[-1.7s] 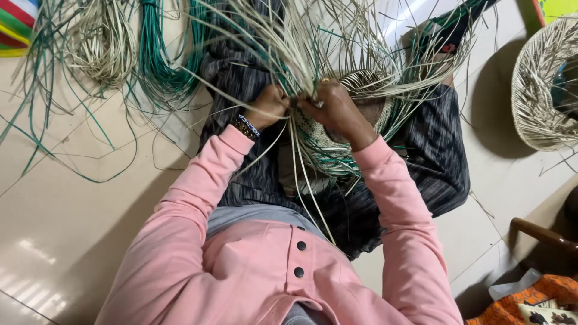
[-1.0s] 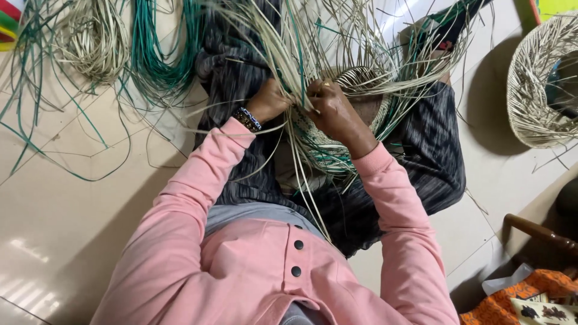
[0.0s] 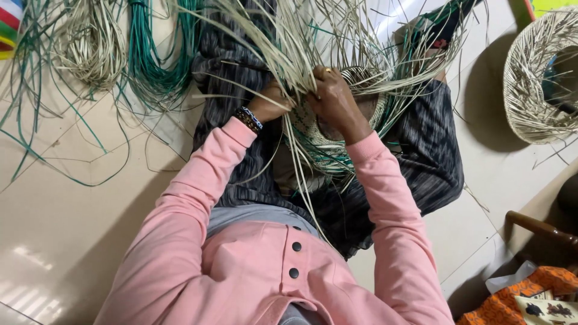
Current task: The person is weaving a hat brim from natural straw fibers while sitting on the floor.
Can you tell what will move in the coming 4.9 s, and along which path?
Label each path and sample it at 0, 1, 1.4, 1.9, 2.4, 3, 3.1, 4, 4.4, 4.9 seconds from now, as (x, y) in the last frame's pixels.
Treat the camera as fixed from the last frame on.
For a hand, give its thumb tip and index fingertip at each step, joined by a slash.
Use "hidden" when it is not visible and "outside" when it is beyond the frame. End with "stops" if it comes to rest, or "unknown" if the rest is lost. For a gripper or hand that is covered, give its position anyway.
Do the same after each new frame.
left hand: (293, 101)/(297, 95) (300, 100)/(303, 74) (306, 98)/(308, 94) (303, 93)/(301, 83) (307, 93)/(310, 91) (303, 90)/(303, 89) (301, 93)/(301, 93) (294, 93)/(292, 66) (306, 87)/(299, 83) (304, 80)/(299, 79)
right hand: (306, 94)/(307, 91) (306, 106)/(315, 105) (314, 90)/(319, 92) (312, 86)/(312, 83) (312, 78)/(316, 81) (313, 100)/(313, 99) (316, 87)/(320, 90) (318, 91)/(318, 89) (324, 78)/(323, 75) (319, 100)/(319, 100)

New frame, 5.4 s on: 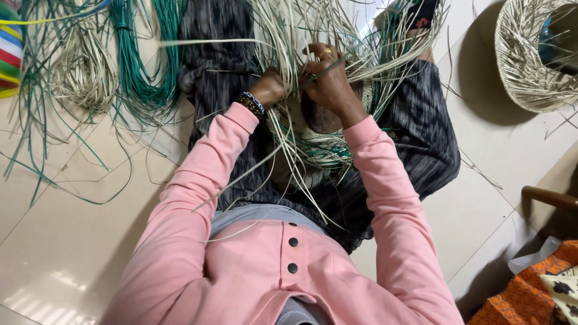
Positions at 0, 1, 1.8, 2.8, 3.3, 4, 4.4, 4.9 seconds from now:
left hand: (281, 89)/(277, 78) (280, 94)/(279, 70) (283, 89)/(278, 68) (277, 94)/(280, 68) (292, 90)/(288, 78) (291, 81)/(288, 86) (288, 82)/(289, 87) (292, 86)/(287, 75)
right hand: (301, 80)/(302, 77) (306, 99)/(301, 100) (309, 81)/(306, 83) (320, 91)/(309, 86) (311, 90)/(317, 91) (321, 84)/(319, 83) (310, 90)/(308, 86) (313, 89)/(312, 83)

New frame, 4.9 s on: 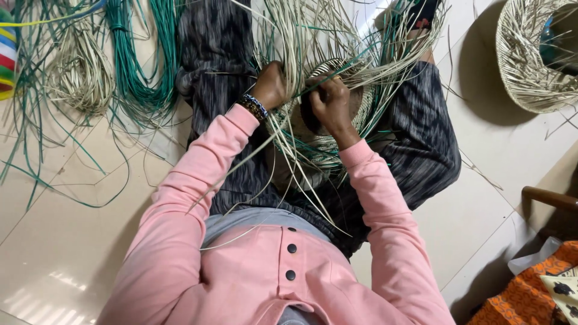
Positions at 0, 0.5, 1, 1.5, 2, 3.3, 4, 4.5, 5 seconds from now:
left hand: (290, 86)/(285, 74) (290, 85)/(283, 80) (281, 83)/(279, 82) (304, 83)/(275, 73) (305, 78)/(285, 71) unknown
right hand: (311, 89)/(309, 83) (302, 86)/(307, 83) (294, 95)/(290, 88) (380, 43)/(313, 44) (272, 171)/(261, 177) (279, 178)/(268, 180) (310, 104)/(310, 108) (309, 94)/(308, 96) (255, 125)/(250, 110)

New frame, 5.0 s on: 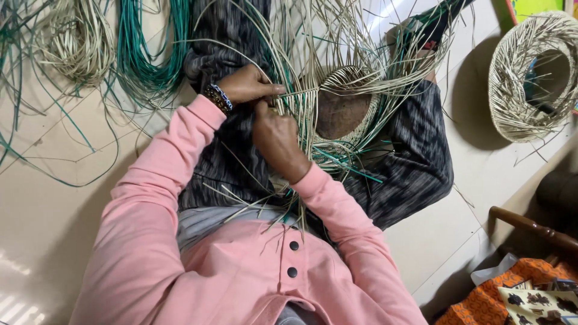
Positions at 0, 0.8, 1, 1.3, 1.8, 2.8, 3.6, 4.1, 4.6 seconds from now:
left hand: (281, 92)/(270, 100) (283, 94)/(266, 104) (284, 92)/(267, 102) (284, 92)/(269, 101) (272, 98)/(272, 100) (274, 98)/(276, 97) (272, 101)/(274, 99) (274, 104)/(280, 102) (280, 103)/(280, 99)
right hand: (264, 120)/(262, 104) (315, 82)/(315, 74) (316, 81)/(319, 79) (321, 75)/(321, 73) (317, 85)/(319, 71) (277, 88)/(272, 89) (278, 94)/(285, 94) (277, 96)/(285, 95) (279, 95)/(280, 88)

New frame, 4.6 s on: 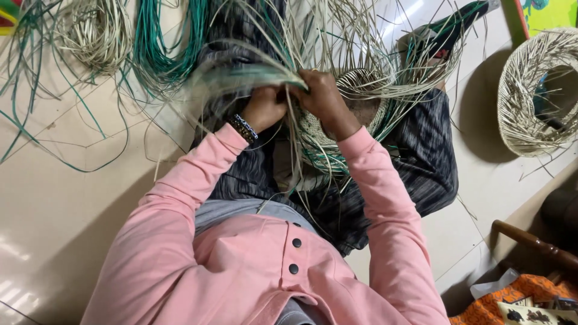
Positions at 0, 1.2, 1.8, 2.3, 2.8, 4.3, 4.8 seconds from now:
left hand: (291, 101)/(292, 97) (292, 91)/(287, 98) (289, 97)/(291, 96) (277, 90)/(276, 90) (296, 93)/(294, 87) (299, 90)/(288, 88) (299, 111)/(298, 95)
right hand: (292, 93)/(294, 86) (299, 102)/(293, 103) (302, 107)/(298, 107) (303, 103)/(301, 93) (301, 87)/(304, 74) (305, 89)/(308, 89) (312, 87)/(313, 85)

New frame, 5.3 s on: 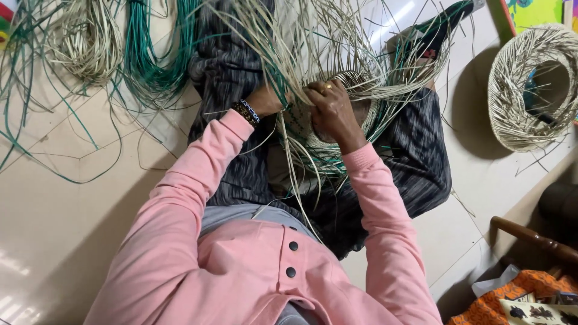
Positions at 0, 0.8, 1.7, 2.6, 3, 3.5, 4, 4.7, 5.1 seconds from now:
left hand: (288, 114)/(285, 104) (294, 107)/(289, 83) (292, 95)/(291, 92) (288, 92)/(288, 85) (295, 93)/(295, 87) (292, 85)/(287, 88) (299, 90)/(294, 84) (293, 83)/(295, 73) (294, 79)/(298, 71)
right hand: (307, 102)/(303, 96) (308, 89)/(309, 88) (308, 94)/(312, 90) (309, 85)/(312, 81) (313, 89)/(316, 89) (315, 91)/(313, 85) (313, 79)/(315, 78) (319, 86)/(322, 86) (324, 75)/(324, 74)

